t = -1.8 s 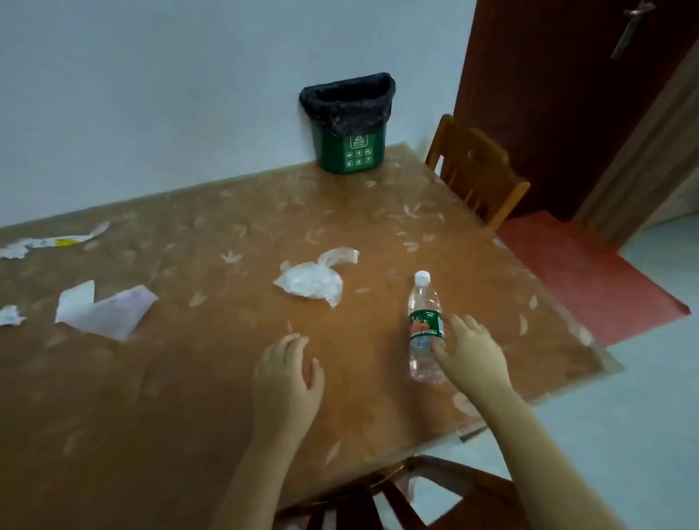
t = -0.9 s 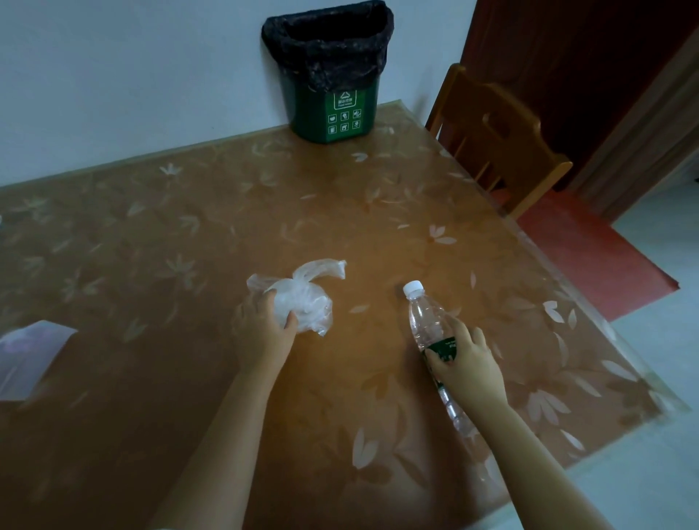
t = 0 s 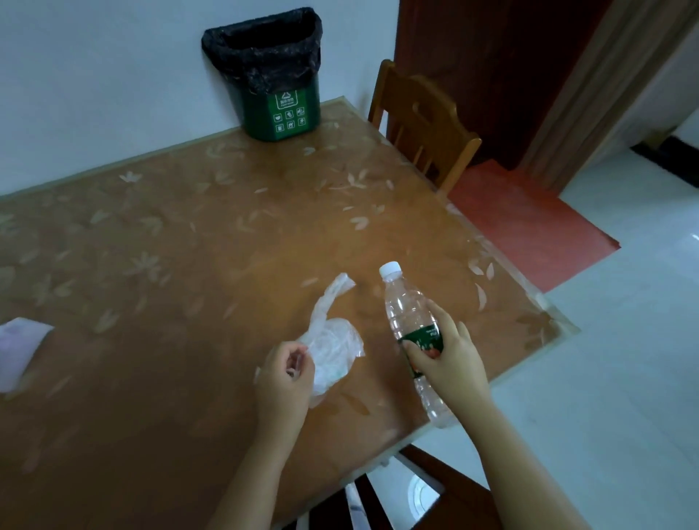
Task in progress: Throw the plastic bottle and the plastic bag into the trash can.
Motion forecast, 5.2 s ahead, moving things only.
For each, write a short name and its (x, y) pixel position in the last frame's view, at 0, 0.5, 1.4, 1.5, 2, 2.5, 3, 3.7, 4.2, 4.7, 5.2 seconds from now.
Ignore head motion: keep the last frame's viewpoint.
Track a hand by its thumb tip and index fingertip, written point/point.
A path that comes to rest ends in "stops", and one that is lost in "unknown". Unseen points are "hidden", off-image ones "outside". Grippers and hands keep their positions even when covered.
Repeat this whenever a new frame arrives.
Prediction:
clear plastic bottle with green label: (418, 341) outside outside outside outside (642, 94) (495, 38) outside outside outside hidden
translucent white plastic bag: (327, 349) (614, 427) outside outside outside (623, 92) (484, 16) (375, 26) (348, 11) outside outside
left hand: (308, 356)/(311, 355) (566, 421)/(604, 436) outside outside outside (616, 87)/(617, 83) (480, 7)/(478, 10) (365, 37)/(373, 20) (341, 25)/(349, 5) (333, 8)/outside outside
right hand: (405, 339)/(424, 297) outside outside outside outside (653, 79)/(650, 49) (496, 26)/outside outside outside outside outside

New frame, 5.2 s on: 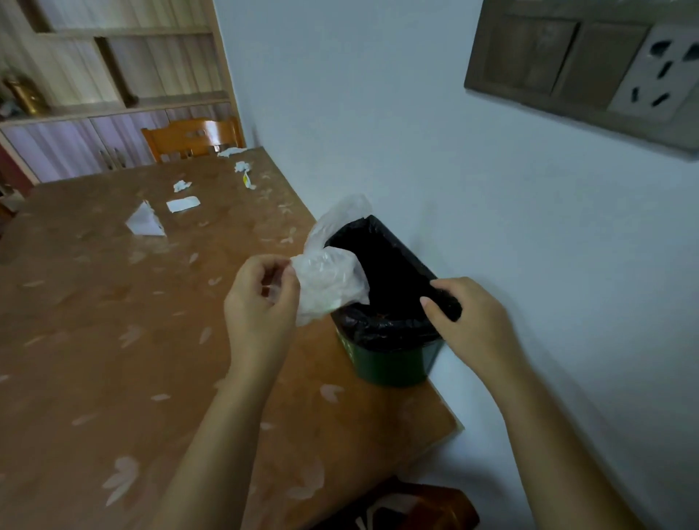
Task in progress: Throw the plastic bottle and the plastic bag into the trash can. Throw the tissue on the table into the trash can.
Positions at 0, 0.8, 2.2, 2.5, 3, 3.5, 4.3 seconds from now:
translucent white plastic bag: (325, 278) (374, 297) hidden hidden hidden hidden hidden
left hand: (288, 268)/(294, 262) (341, 289)/(341, 283) unknown
right hand: (427, 297)/(430, 282) (413, 322)/(414, 304) unknown

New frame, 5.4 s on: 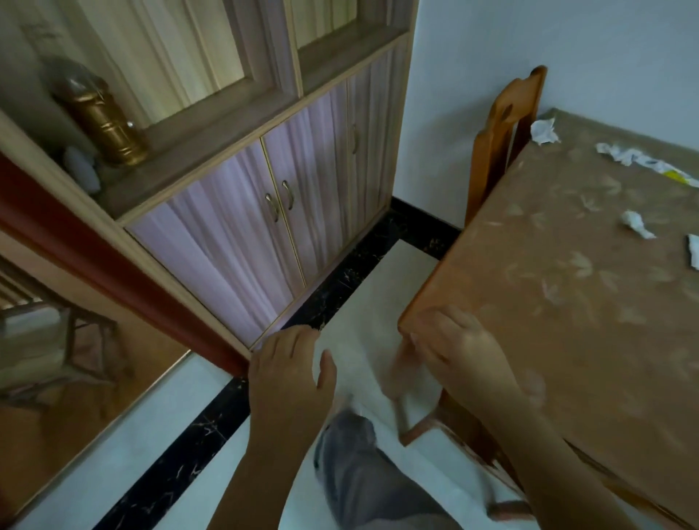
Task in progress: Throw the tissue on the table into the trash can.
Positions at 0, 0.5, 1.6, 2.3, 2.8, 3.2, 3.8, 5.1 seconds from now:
large crumpled white tissue: (544, 131) (544, 131) (544, 131) (544, 131) (544, 132) (543, 132) (576, 85) (555, 100)
small crumpled white tissue: (617, 153) (617, 153) (617, 153) (617, 153) (617, 153) (617, 153) (610, 151) (544, 157)
left hand: (323, 351)/(316, 341) (335, 194)/(331, 198) (492, 65)/(495, 74) (571, 99)/(581, 101) (544, 139)/(553, 144) (552, 138)/(553, 145) (579, 94)/(591, 91) (563, 118)/(564, 113)
right hand: (416, 332)/(414, 324) (408, 199)/(411, 189) (526, 99)/(538, 96) (595, 113)/(604, 117) (600, 127)/(607, 134) (600, 132)/(607, 137) (607, 143)/(620, 148) (540, 152)/(539, 146)

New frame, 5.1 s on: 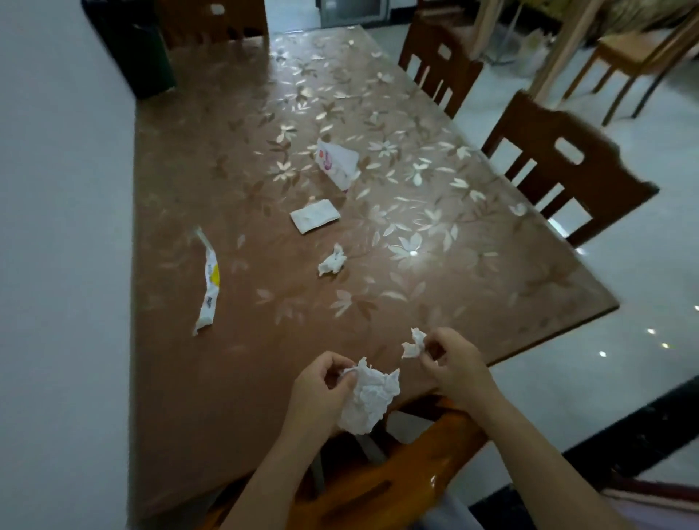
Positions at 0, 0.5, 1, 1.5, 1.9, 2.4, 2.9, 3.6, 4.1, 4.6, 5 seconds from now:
large crumpled white tissue: (368, 396) (618, 378) outside outside outside outside (570, 30) outside outside outside outside
small crumpled white tissue: (416, 344) (673, 345) outside outside outside outside (593, 8) outside outside outside outside
left hand: (355, 370)/(361, 370) (600, 346)/(616, 351) outside outside outside outside (566, 18)/(569, 16) outside outside outside outside
right hand: (420, 353)/(424, 355) (683, 359)/outside outside outside outside outside (602, 8)/(604, 7) outside outside outside outside

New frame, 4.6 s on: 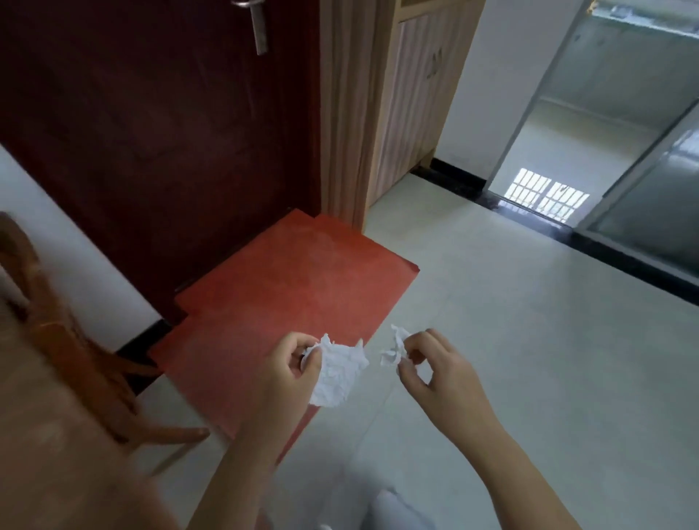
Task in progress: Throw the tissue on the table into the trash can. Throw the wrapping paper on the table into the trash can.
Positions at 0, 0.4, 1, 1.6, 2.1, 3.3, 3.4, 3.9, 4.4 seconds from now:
large crumpled white tissue: (336, 370) (280, 252) (148, 209) outside outside outside outside outside hidden
small crumpled white tissue: (396, 346) (335, 208) (186, 157) outside outside hidden hidden hidden hidden
left hand: (316, 351)/(322, 351) (265, 220)/(269, 223) (112, 183)/(117, 177) outside outside outside outside outside (7, 349)/(16, 373)
right hand: (404, 361)/(408, 360) (344, 217)/(347, 212) (193, 165)/(193, 160) outside outside outside outside outside outside

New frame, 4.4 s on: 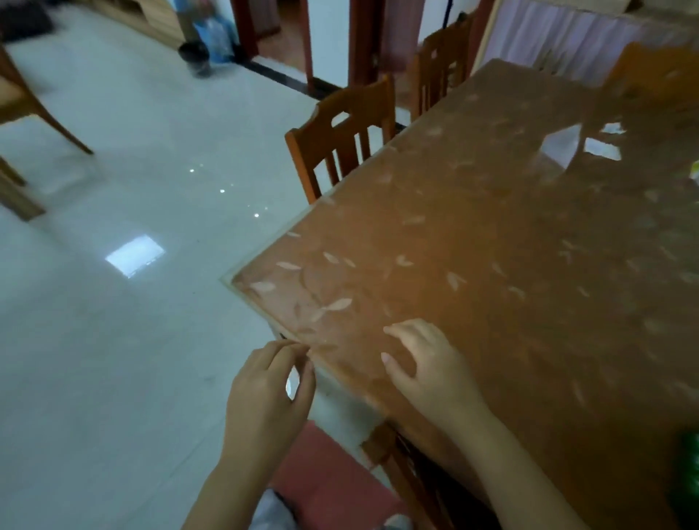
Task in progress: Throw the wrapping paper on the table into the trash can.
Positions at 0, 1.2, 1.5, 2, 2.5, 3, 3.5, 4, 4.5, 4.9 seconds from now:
left hand: (308, 362)/(311, 353) outside/(7, 196) (61, 116)/(69, 125) (152, 37)/(158, 47) (283, 16)/(287, 23) (368, 8)/(372, 10) outside outside outside/(541, 6) outside/(588, 2)
right hand: (384, 349)/(383, 325) (76, 183)/(86, 182) (134, 126)/(139, 123) (207, 58)/(212, 56) (310, 35)/(318, 35) (387, 24)/(394, 22) (434, 3)/(441, 3) outside/(494, 11) (535, 22)/(544, 21) (571, 11)/(577, 13)

